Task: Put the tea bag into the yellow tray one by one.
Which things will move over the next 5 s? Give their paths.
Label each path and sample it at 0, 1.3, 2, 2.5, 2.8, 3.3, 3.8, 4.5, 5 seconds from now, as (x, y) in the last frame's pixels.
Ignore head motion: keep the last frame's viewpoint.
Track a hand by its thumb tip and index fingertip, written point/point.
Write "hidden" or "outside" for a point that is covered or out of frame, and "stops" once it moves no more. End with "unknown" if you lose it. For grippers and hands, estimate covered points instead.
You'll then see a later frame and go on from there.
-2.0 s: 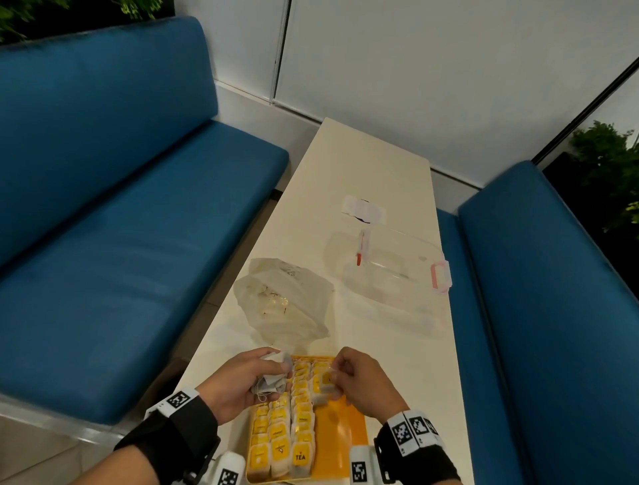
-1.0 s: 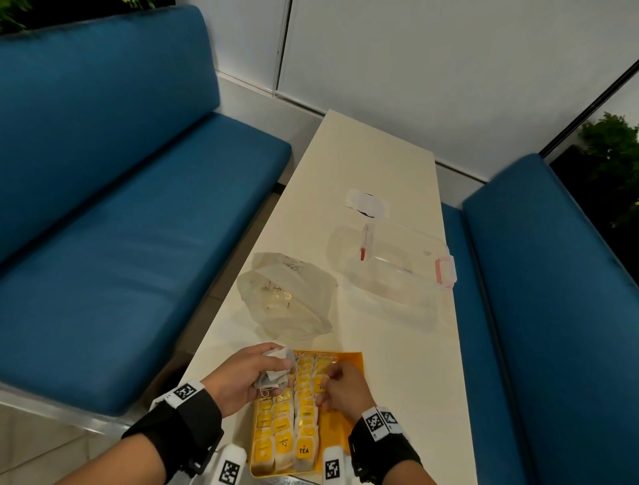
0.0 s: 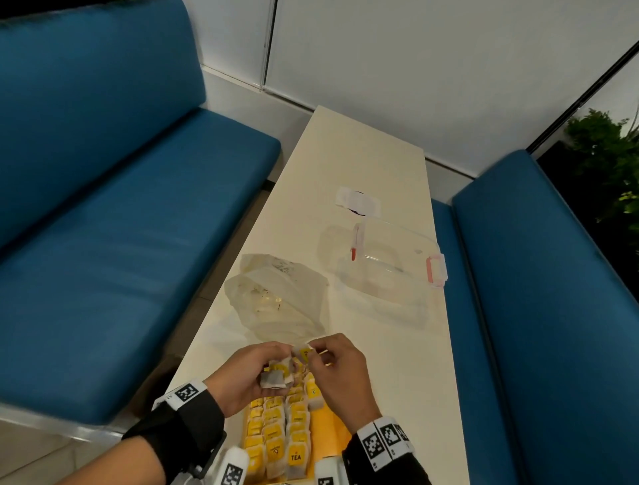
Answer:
tea bag with yellow tag: (304, 354) (316, 360) (316, 397) stops
bunch of tea bags: (277, 374) (277, 368) (268, 366) (268, 364) (269, 365) (267, 369) (283, 380) (284, 386) (278, 383)
left hand: (290, 351)/(300, 353) (303, 361)/(303, 357) (291, 360)/(291, 357) (292, 360)/(293, 357) (293, 360)/(294, 358) (280, 336)/(295, 353) (294, 363)/(309, 363) (302, 362)/(309, 357) (297, 355)/(307, 369)
right hand: (310, 351)/(306, 347) (326, 359)/(326, 363) (325, 398)/(318, 390) (314, 403)/(320, 389) (312, 393)/(321, 384) (323, 374)/(322, 364) (315, 349)/(307, 347) (318, 360)/(321, 346) (320, 360)/(316, 355)

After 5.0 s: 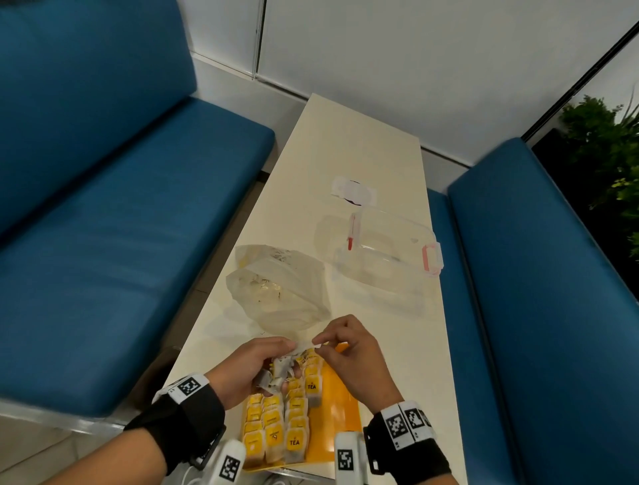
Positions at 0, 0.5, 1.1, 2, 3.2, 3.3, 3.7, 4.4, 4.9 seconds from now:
tea bag with yellow tag: (305, 351) (320, 364) (311, 349) (317, 402) (311, 392) hidden hidden hidden hidden
bunch of tea bags: (277, 372) (283, 354) (282, 351) (268, 354) (270, 363) (273, 361) (283, 356) (284, 355) (287, 345)
left hand: (295, 344)/(306, 357) (311, 366)/(304, 357) (310, 353)/(309, 354) (293, 352)/(293, 349) (282, 331)/(292, 348) (284, 332)/(295, 344) (286, 327)/(300, 339) (294, 332)/(303, 335) (292, 355)/(298, 333)
right hand: (318, 348)/(314, 344) (346, 360)/(335, 361) (317, 353)/(317, 353) (331, 394)/(324, 393) (317, 372)/(318, 363) (305, 366)/(305, 359) (292, 364)/(288, 336) (290, 370)/(280, 350) (293, 371)/(298, 377)

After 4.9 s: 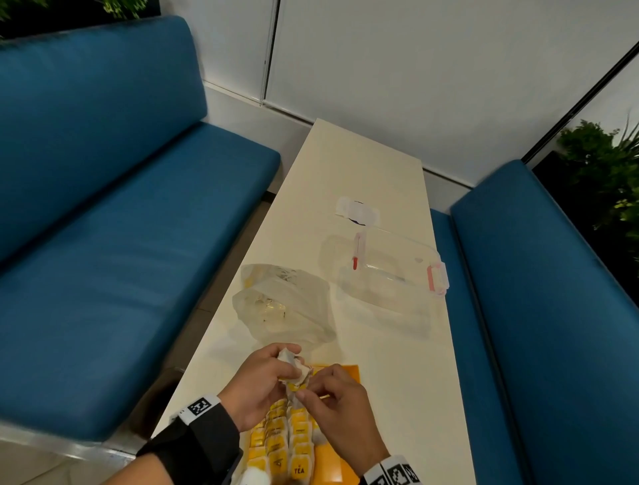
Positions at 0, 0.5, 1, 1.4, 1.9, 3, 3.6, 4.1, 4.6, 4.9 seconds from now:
tea bag with yellow tag: (296, 391) (301, 390) (314, 379) (319, 378) (329, 398) (321, 443) (319, 437) stops
tea bag with yellow tag: hidden hidden hidden hidden hidden hidden hidden hidden (295, 366) (307, 357)
bunch of tea bags: (293, 366) (293, 361) (284, 362) (291, 373) (267, 367) (250, 371) (246, 371) (277, 380) (282, 382) (275, 381)
left hand: (297, 376)/(304, 353) (303, 376)/(305, 344) (293, 362)/(296, 346) (321, 389)/(321, 372) (292, 374)/(292, 360) (261, 372)/(265, 355) (268, 368)/(261, 358) (287, 350)/(308, 353) (297, 344)/(315, 351) (300, 355)/(302, 360)
right hand: (299, 393)/(304, 400) (301, 389)/(314, 377) (314, 383)/(320, 381) (322, 381)/(326, 381) (337, 397)/(339, 398) (330, 440)/(326, 432) (329, 438)/(328, 422) (297, 387)/(294, 376) (301, 367)/(299, 369) (324, 350)/(320, 349)

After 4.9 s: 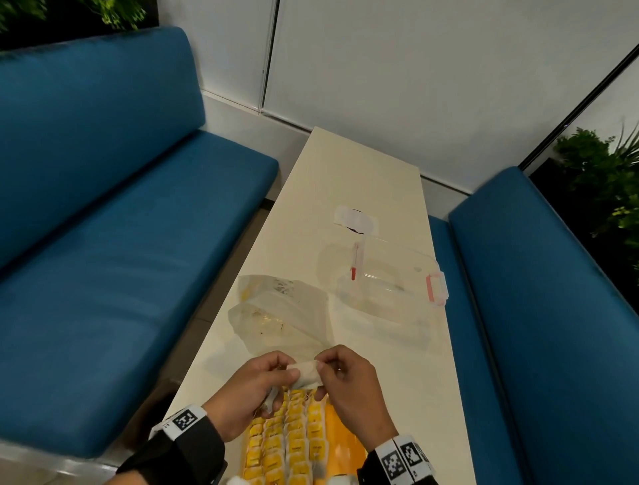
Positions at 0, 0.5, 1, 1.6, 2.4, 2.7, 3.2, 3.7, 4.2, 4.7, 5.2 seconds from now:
tea bag with yellow tag: (305, 373) (303, 371) (310, 366) (328, 450) (318, 461) (316, 458) (307, 445) (307, 448) stops
bunch of tea bags: (272, 399) (270, 394) (258, 388) (245, 381) hidden hidden hidden (253, 407) (270, 410) (262, 411) (268, 400)
left hand: (298, 372)/(299, 377) (291, 360)/(300, 361) (306, 369)/(307, 369) (265, 384)/(266, 365) (263, 379)/(265, 367) (262, 378)/(266, 367) (259, 371)/(259, 357) (256, 358)/(277, 383) (280, 376)/(300, 385) (283, 392)/(293, 382) (297, 411)/(302, 395)
right hand: (322, 366)/(318, 365) (317, 375)/(311, 370) (312, 369)/(313, 364) (333, 442)/(332, 442) (326, 461)/(319, 451) (321, 459)/(317, 448) (313, 444)/(312, 432) (278, 411)/(278, 406) (289, 402)/(289, 392) (294, 405)/(291, 396) (300, 396)/(309, 396)

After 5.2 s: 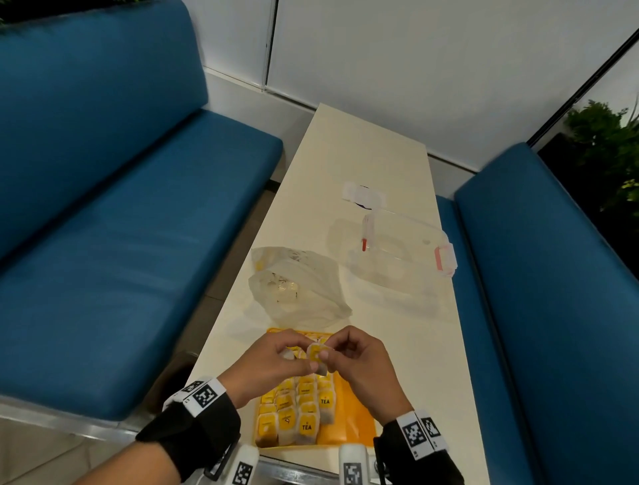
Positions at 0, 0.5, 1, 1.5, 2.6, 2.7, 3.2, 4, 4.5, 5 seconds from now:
tea bag with yellow tag: (316, 354) (324, 360) (337, 420) (327, 418) hidden hidden (328, 409) hidden hidden hidden
tea bag with yellow tag: hidden hidden hidden (275, 385) (291, 366) (296, 365) (315, 358) (333, 422) (329, 419) (328, 418)
left hand: (317, 364)/(321, 351) (311, 365)/(312, 364) (292, 365)/(299, 364) (285, 361)/(297, 369) (289, 339)/(304, 349) (295, 339)/(309, 347) (312, 365)/(306, 370) (268, 370)/(268, 331) stops
right hand: (320, 352)/(329, 351) (325, 362)/(330, 361) (345, 416)/(339, 413) (340, 415)/(330, 406) (300, 385)/(309, 354) (296, 389)/(299, 356) (321, 354)/(322, 357) (345, 413)/(334, 414) (341, 414)/(336, 408) (340, 415)/(334, 406)

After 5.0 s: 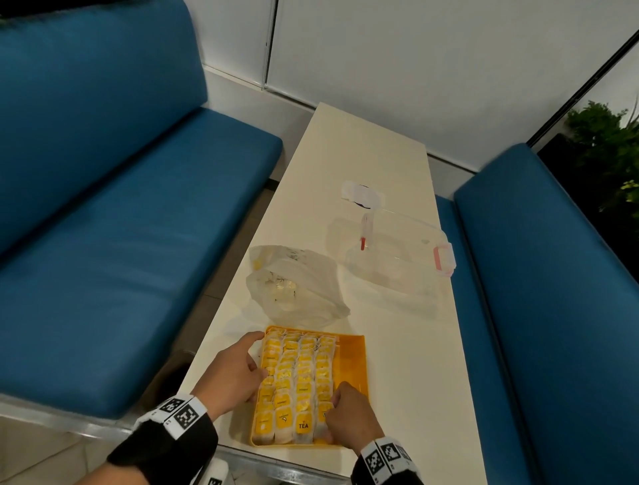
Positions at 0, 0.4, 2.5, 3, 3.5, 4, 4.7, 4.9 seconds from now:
bunch of tea bags: hidden hidden hidden (325, 264) (306, 265) (314, 308) (304, 322) (299, 320)
translucent plastic bag: (296, 285) (296, 285) (304, 260) (309, 259) (311, 283) (306, 270) stops
left hand: (265, 369)/(268, 331) (285, 296)/(292, 288) unknown
right hand: (337, 414)/(331, 405) (326, 317)/(355, 305) (318, 272)/(325, 282) (354, 264)/(360, 277) (348, 293)/(355, 295) (313, 324)/(320, 292) (302, 326)/(317, 311) (305, 323)/(312, 313)

